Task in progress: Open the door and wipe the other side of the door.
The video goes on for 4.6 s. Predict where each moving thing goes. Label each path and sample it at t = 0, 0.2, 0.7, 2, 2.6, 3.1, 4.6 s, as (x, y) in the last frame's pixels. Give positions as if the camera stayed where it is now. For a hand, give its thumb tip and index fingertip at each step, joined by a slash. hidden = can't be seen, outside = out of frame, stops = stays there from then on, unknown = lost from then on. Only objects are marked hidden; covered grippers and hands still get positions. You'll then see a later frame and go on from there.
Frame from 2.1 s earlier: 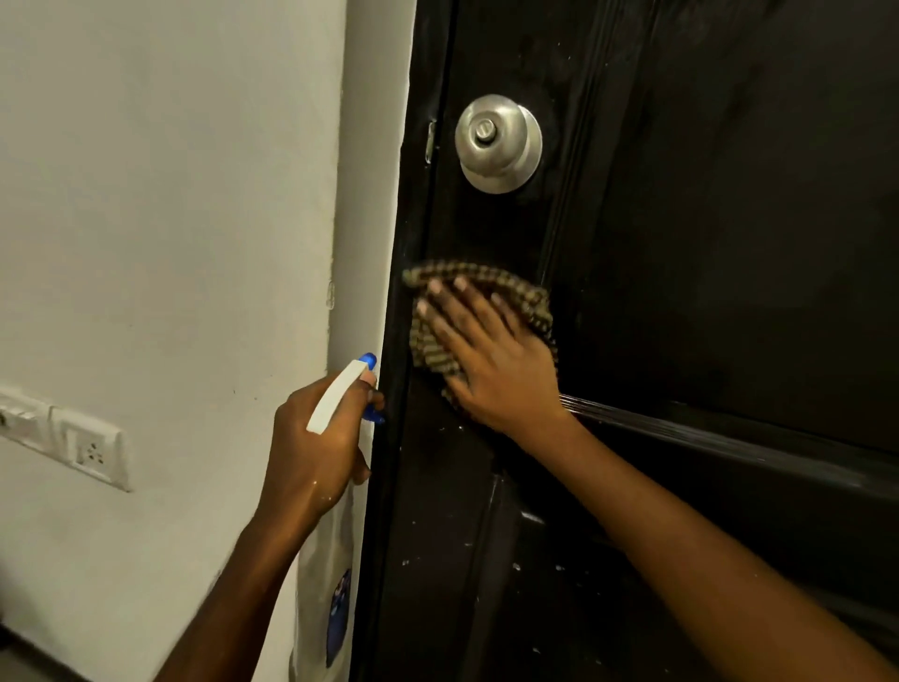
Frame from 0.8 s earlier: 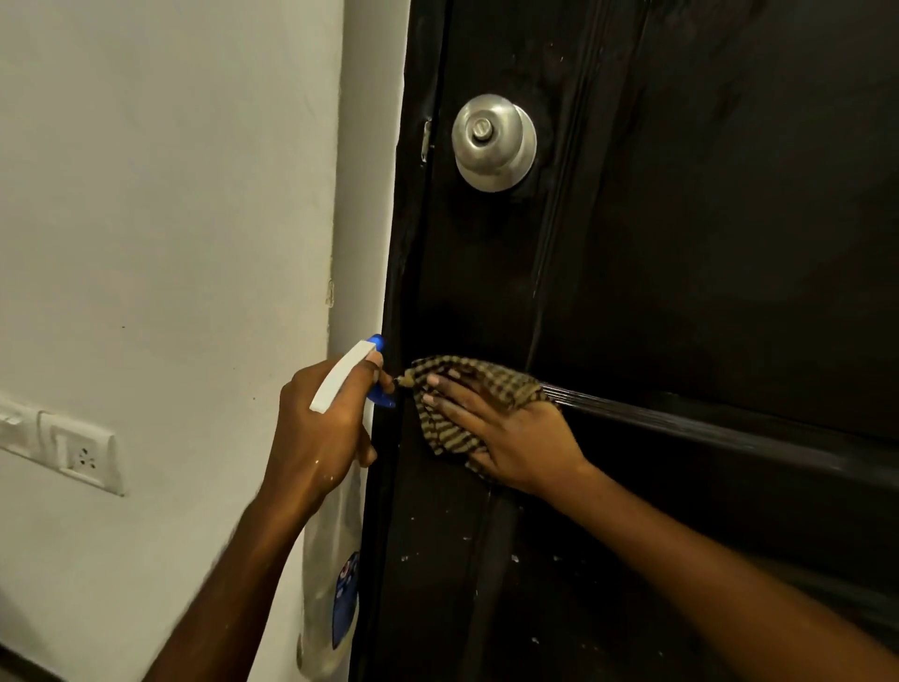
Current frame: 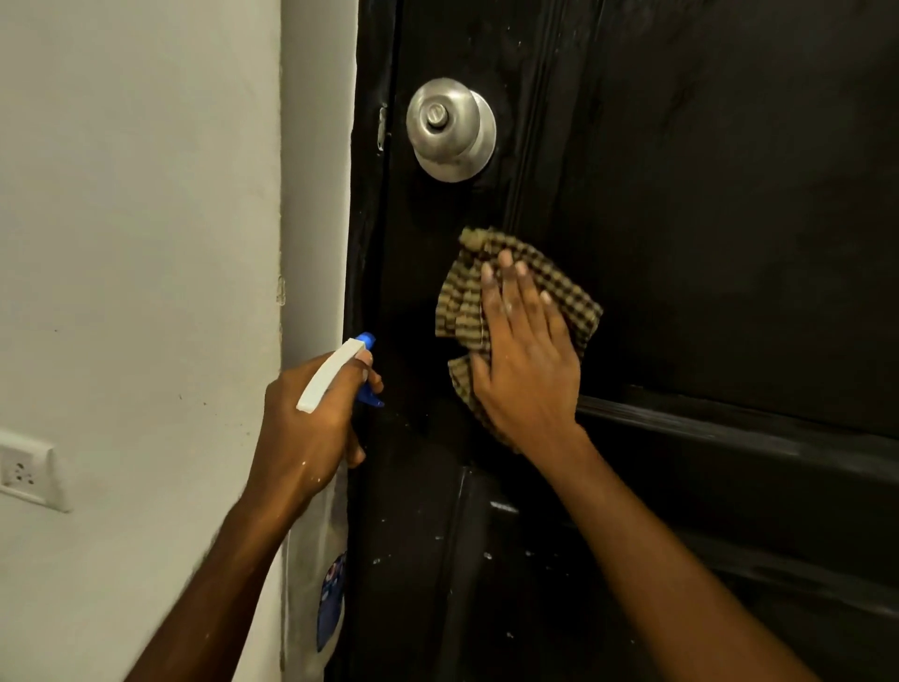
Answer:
clear spray bottle with white and blue trigger: (320, 518) (319, 526) (292, 545) (413, 675) outside outside outside
checkered cloth: (508, 315) (498, 318) (486, 294) (552, 562) outside outside outside
left hand: (355, 355)/(371, 363) (353, 364)/(366, 363) (352, 392)/(363, 399) (450, 559)/(465, 572) outside outside outside
right hand: (478, 340)/(497, 265) (458, 346)/(489, 272) (446, 313)/(470, 242) (555, 562)/(546, 528) outside outside outside/(782, 651)

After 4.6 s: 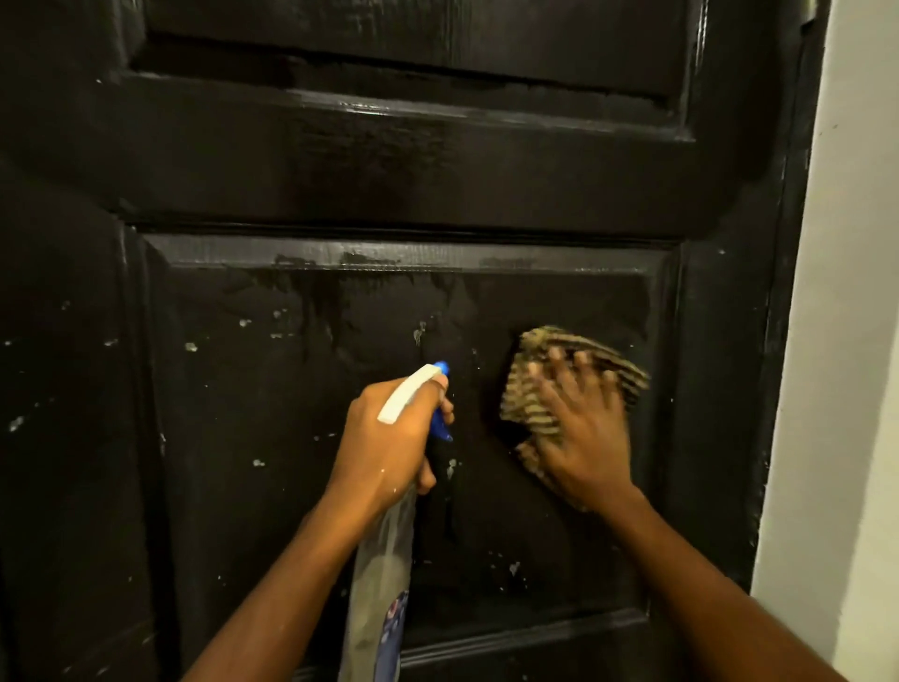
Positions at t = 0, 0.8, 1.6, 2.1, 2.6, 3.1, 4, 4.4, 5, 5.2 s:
clear spray bottle with white and blue trigger: (388, 537) (319, 550) (198, 574) (152, 604) (24, 630) outside (183, 567) (390, 528) (496, 472) (516, 460)
checkered cloth: (565, 397) (571, 337) (439, 313) (474, 349) (295, 421) (224, 332) (414, 301) (616, 299) (709, 294) (704, 258)
left hand: (443, 374)/(453, 416) (373, 378)/(388, 421) (249, 379)/(279, 413) (220, 405)/(242, 445) (85, 412)/(124, 444) (48, 414)/(94, 448) (238, 377)/(265, 411) (432, 365)/(450, 399) (545, 316)/(552, 359) (560, 312)/(570, 352)
right hand: (528, 426)/(536, 363) (527, 340)/(568, 288) (395, 332)/(426, 267) (430, 359)/(472, 302) (268, 459)/(250, 394) (186, 373)/(172, 297) (381, 317)/(379, 252) (592, 308)/(603, 258) (696, 273)/(755, 258) (671, 277)/(689, 218)

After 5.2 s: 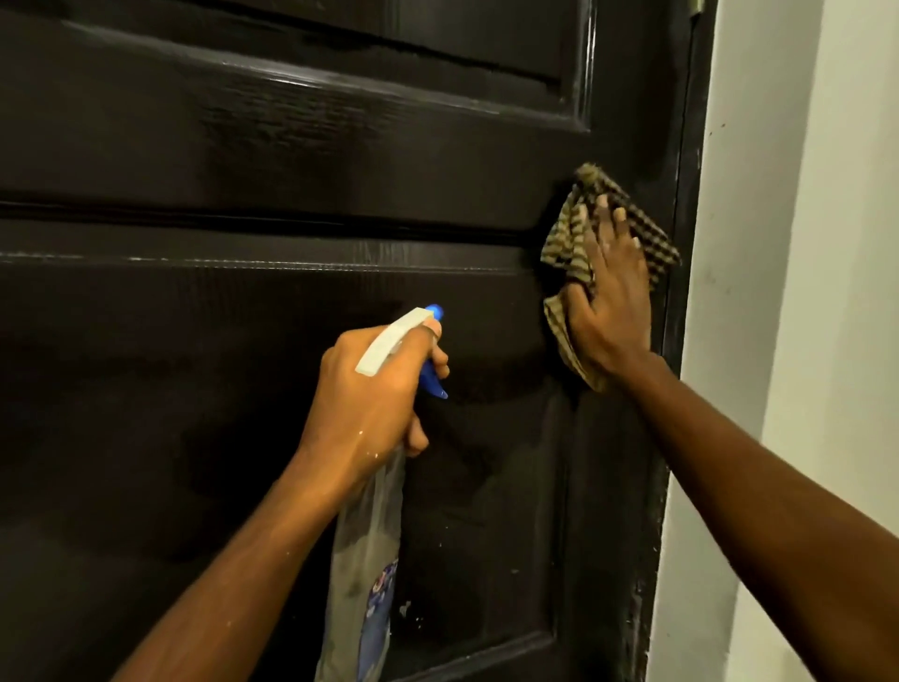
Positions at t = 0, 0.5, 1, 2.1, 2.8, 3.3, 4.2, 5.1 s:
clear spray bottle with white and blue trigger: (372, 503) (435, 485) (454, 575) (452, 611) (439, 638) outside outside outside
checkered cloth: (601, 259) (613, 247) (621, 477) (566, 442) (586, 476) (601, 610) (446, 588) (423, 534)
left hand: (428, 320)/(444, 367) (484, 313)/(499, 359) (501, 411)/(514, 447) (502, 451)/(514, 486) (486, 483)/(497, 517) (497, 572)/(505, 596) (333, 628)/(356, 651) (233, 675)/outside
right hand: (570, 278)/(586, 215) (583, 261)/(602, 198) (595, 478)/(635, 435) (546, 458)/(564, 400) (551, 491)/(589, 440) (584, 598)/(630, 590) (413, 623)/(427, 551) (385, 540)/(439, 483)

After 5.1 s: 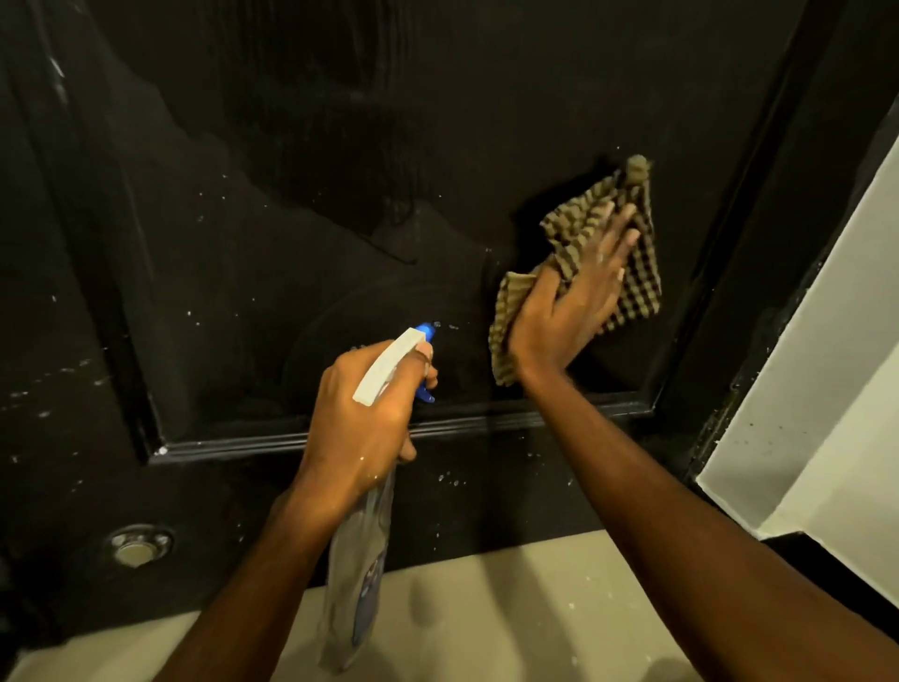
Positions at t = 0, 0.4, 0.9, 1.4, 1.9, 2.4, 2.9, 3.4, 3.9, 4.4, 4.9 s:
clear spray bottle with white and blue trigger: (368, 509) (308, 522) (268, 517) (232, 521) (188, 513) (163, 534) (114, 509) (64, 495) outside outside outside
checkered cloth: (587, 267) (556, 343) (470, 353) (461, 240) (500, 251) (475, 323) (319, 366) (331, 237) (375, 116) (217, 380) (181, 200)
left hand: (417, 346)/(433, 372) (355, 360)/(372, 373) (310, 337)/(336, 357) (273, 338)/(298, 365) (211, 321)/(244, 333) (213, 345)/(239, 367) (109, 303)/(156, 332) (77, 264)/(129, 301) (20, 235)/(71, 291) outside outside
right hand: (546, 268)/(612, 217) (521, 364)/(549, 291) (438, 385)/(434, 323) (403, 268)/(443, 183) (452, 275)/(498, 192) (442, 349)/(445, 275) (303, 407)/(273, 346) (286, 293)/(280, 198) (328, 165)/(332, 41) (233, 428)/(162, 377) (148, 257)/(99, 166)

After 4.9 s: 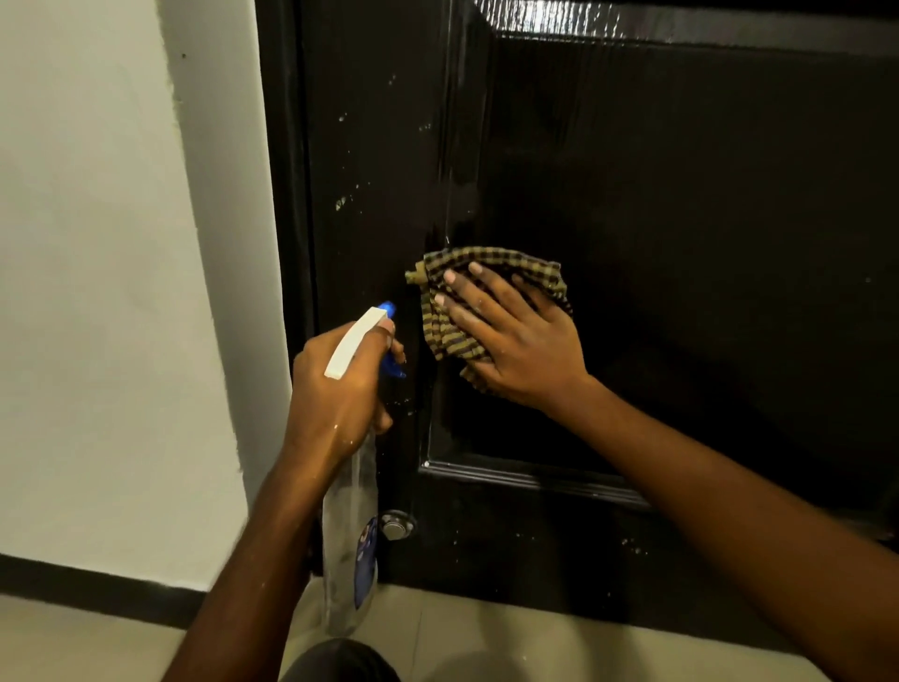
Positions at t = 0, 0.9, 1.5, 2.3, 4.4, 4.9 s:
clear spray bottle with white and blue trigger: (353, 478) (466, 529) (532, 549) (660, 586) hidden (614, 668)
checkered cloth: (489, 309) (687, 520) (640, 515) (841, 554) hidden hidden
left hand: (378, 319)/(400, 346) (496, 385)/(505, 413) (566, 418)/(575, 439) (694, 461)/(703, 487) unknown
right hand: (463, 344)/(450, 289) (679, 556)/(648, 497) (622, 542)/(613, 486) (814, 569)/(820, 529) unknown

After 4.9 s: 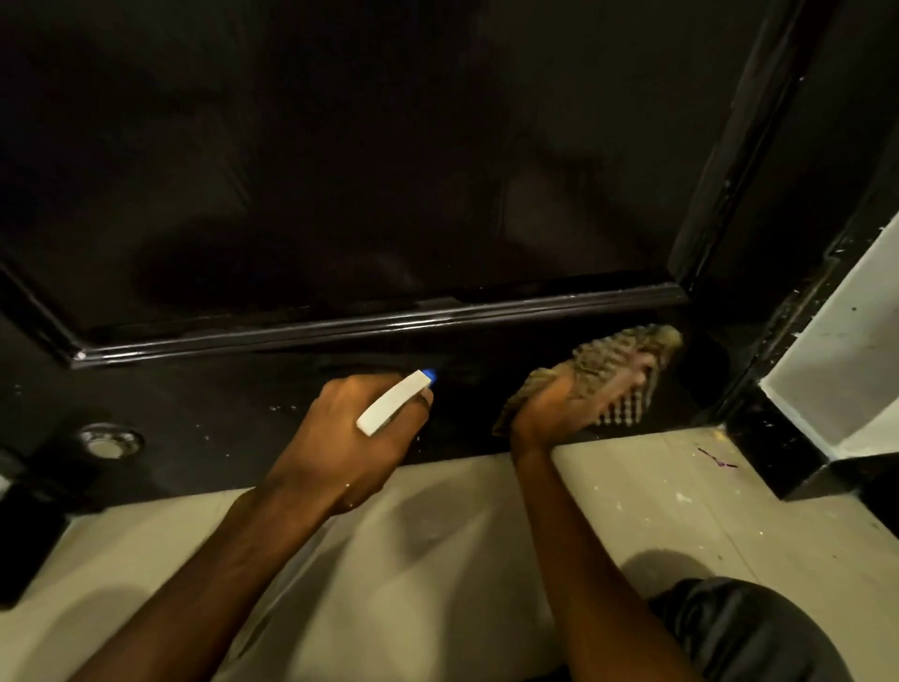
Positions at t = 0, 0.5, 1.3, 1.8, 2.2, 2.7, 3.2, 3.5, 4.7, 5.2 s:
clear spray bottle with white and blue trigger: (302, 546) (247, 557) (199, 538) (226, 538) (223, 540) (200, 563) (92, 584) (50, 561) outside outside
checkered cloth: hidden (574, 364) (432, 398) (510, 402) (523, 397) (539, 391) (416, 357) (357, 464) (236, 432) (156, 384)
left hand: (425, 387)/(415, 425) (376, 410)/(366, 443) (267, 366)/(295, 394) (311, 372)/(317, 394) (300, 368)/(316, 397) (299, 383)/(310, 418) (234, 411)/(228, 449) (134, 375)/(155, 408) outside outside

